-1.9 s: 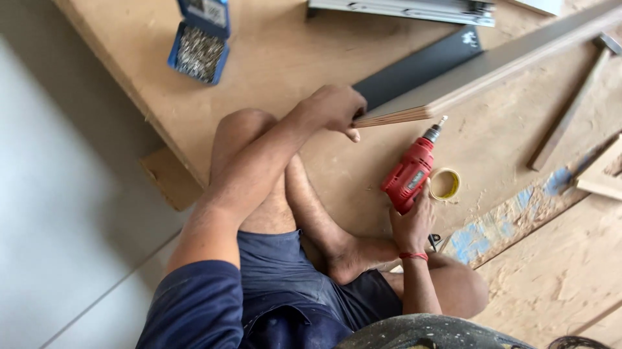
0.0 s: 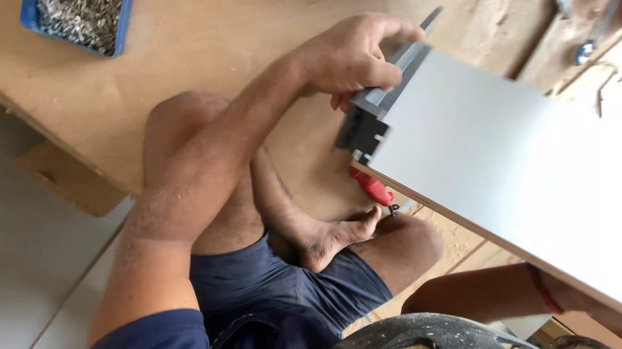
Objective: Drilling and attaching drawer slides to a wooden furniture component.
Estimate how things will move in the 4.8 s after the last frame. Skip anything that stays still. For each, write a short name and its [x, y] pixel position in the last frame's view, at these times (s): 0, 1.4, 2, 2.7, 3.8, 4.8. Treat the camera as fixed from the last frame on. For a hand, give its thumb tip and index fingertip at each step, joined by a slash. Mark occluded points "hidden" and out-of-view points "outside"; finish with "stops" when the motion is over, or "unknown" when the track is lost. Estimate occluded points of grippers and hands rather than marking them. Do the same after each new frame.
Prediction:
red electric drill: [369, 184] hidden hidden [391, 146] [366, 167] [343, 170]
grey laminated drawer panel with dark side: [496, 165] [508, 165] [575, 121] [470, 63] stops
left hand: [383, 84]/[411, 34] [354, 95]/[376, 87] [362, 66]/[360, 68] [385, 137]/[383, 127] [379, 119]/[377, 115] [382, 111]/[381, 109]
right hand: [613, 312]/[606, 301] [604, 253]/[601, 243] [601, 192]/[525, 176] [417, 184]/[437, 162] [405, 216]/[428, 187] [400, 219]/[422, 188]

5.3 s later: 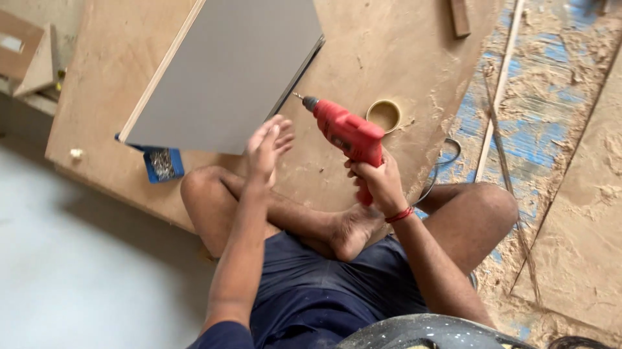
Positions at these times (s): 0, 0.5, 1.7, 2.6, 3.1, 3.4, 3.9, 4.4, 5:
red electric drill: [348, 131] [337, 142] [334, 136] [329, 137] [328, 138] [329, 137] stops
grey laminated drawer panel with dark side: [225, 76] [233, 75] [218, 72] [203, 81] [196, 88] [195, 88] [195, 87] [197, 92] [195, 84]
left hand: [276, 126]/[280, 116] [239, 4]/outside [221, 9]/[196, 1] [202, 30]/[175, 14] [204, 41]/outside [204, 43]/outside [206, 44]/outside [202, 48]/outside [191, 41]/[168, 2]
right hand: [355, 165]/[354, 145] [333, 170]/[327, 160] [329, 168]/[324, 154] [326, 168]/[322, 157] [326, 171]/[321, 161] [326, 171]/[322, 160] [324, 170]/[320, 158] [326, 170]/[323, 157] [325, 172]/[318, 154]

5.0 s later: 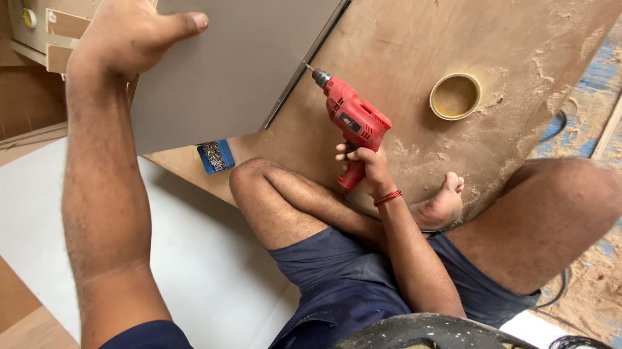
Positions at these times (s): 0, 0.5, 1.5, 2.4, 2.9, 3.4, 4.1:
red electric drill: [355, 116] [400, 111] [473, 101] stops
grey laminated drawer panel with dark side: [224, 70] [232, 65] [288, 123] [249, 140] [244, 180] [203, 210] [208, 187]
metal drawer slide: hidden hidden [268, 19] [268, 19] [268, 19] [295, 25] [267, 99]
left hand: [203, 28]/outside [218, 27]/outside [314, 193]/[318, 151] [159, 170]/[189, 144] [172, 197]/[190, 191] [175, 228]/[190, 212] [171, 220]/[188, 188]
right hand: [353, 157]/[348, 138] [377, 147]/[377, 129] [373, 151]/[360, 142] [339, 167]/[356, 115] [337, 52]/[335, 35] [271, 46]/[253, 26] [230, 160]/[184, 121]

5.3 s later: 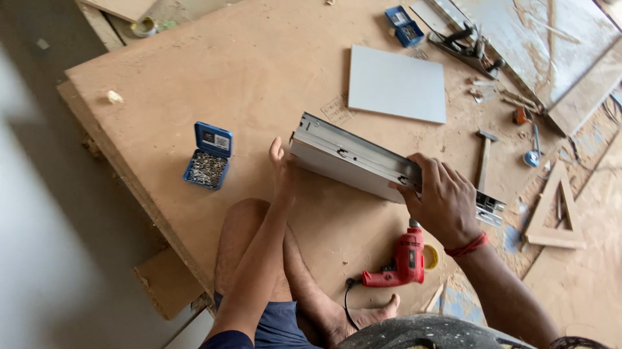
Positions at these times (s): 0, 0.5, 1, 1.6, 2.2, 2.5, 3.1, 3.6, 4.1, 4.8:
grey laminated drawer panel with dark side: [348, 174] [352, 162] [382, 137] [533, 203] [549, 199] [542, 193] [496, 189] [474, 194] [472, 192] [471, 189]
metal drawer slide: [389, 167] [383, 135] [489, 102] [484, 222] [436, 205] [418, 198] [524, 219] stops
left hand: [288, 152]/[276, 139] [297, 135]/[317, 142] [301, 121]/[299, 110] [514, 194]/[575, 95] [551, 189]/[615, 122] [539, 186]/[587, 126] [493, 181]/[534, 132] [485, 183]/[520, 137] [485, 183]/[512, 136] [486, 173]/[510, 125]
right hand: [390, 185]/[413, 158] [398, 171]/[421, 149] [448, 185]/[476, 176] [428, 207]/[427, 209] [384, 189]/[383, 195] [363, 180]/[361, 195] [437, 224]/[432, 220] [458, 226]/[454, 221] [457, 225]/[453, 221] [431, 209]/[434, 201]

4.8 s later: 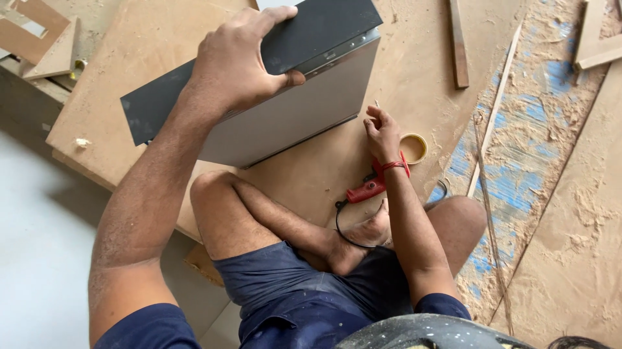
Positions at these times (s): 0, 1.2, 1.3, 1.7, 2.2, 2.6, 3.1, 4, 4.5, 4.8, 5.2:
grey laminated drawer panel with dark side: [292, 116] [304, 100] [304, 102] [305, 104] [281, 104] [271, 91] [284, 84] [274, 80] [273, 93] [304, 96] [302, 93]
metal drawer slide: [303, 142] [290, 142] [288, 142] [285, 141] [278, 142] [283, 148] [288, 154] [288, 151] [290, 174] [307, 174] [303, 176]
left hand: [304, 85]/[288, 9] [253, 171]/[241, 161] [247, 162]/[240, 158] [249, 160]/[246, 157] [236, 164]/[234, 161] [236, 162]/[232, 158] [237, 157]/[230, 154] [223, 152]/[215, 149] [227, 169]/[230, 170] [244, 166]/[242, 162] [243, 166]/[244, 164]
right hand: [367, 119]/[370, 106] [355, 105]/[359, 92] [355, 105]/[360, 90] [358, 104]/[364, 90] [348, 109]/[351, 94] [351, 115]/[350, 96] [356, 115]/[354, 102] [360, 99]/[375, 86] [361, 118]/[367, 112] [380, 119]/[383, 107] [381, 118]/[378, 110]

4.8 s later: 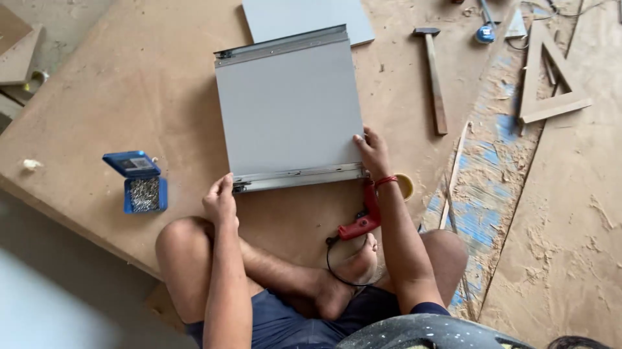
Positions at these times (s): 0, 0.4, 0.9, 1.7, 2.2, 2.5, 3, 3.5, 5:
grey laminated drawer panel with dark side: [289, 114] [288, 111] [290, 107] [281, 109] [281, 111] [280, 112] [278, 110] [283, 119] [306, 116]
metal drawer slide: [299, 178] [299, 179] [303, 176] [292, 174] [289, 174] [287, 174] [284, 171] [284, 176] [310, 182]
left hand: [228, 177]/[224, 174] [226, 178]/[225, 176] [228, 175]/[227, 171] [222, 169]/[227, 173] [219, 168]/[223, 170] [214, 166]/[219, 168] [211, 163]/[215, 164] [213, 167]/[215, 168] [239, 175]/[240, 182]
right hand: [355, 137]/[356, 128] [357, 135]/[353, 130] [358, 133]/[354, 126] [353, 136]/[348, 135] [350, 143]/[346, 143] [347, 145]/[346, 144] [354, 154]/[354, 144] [344, 175]/[348, 163] [371, 177]/[372, 159]

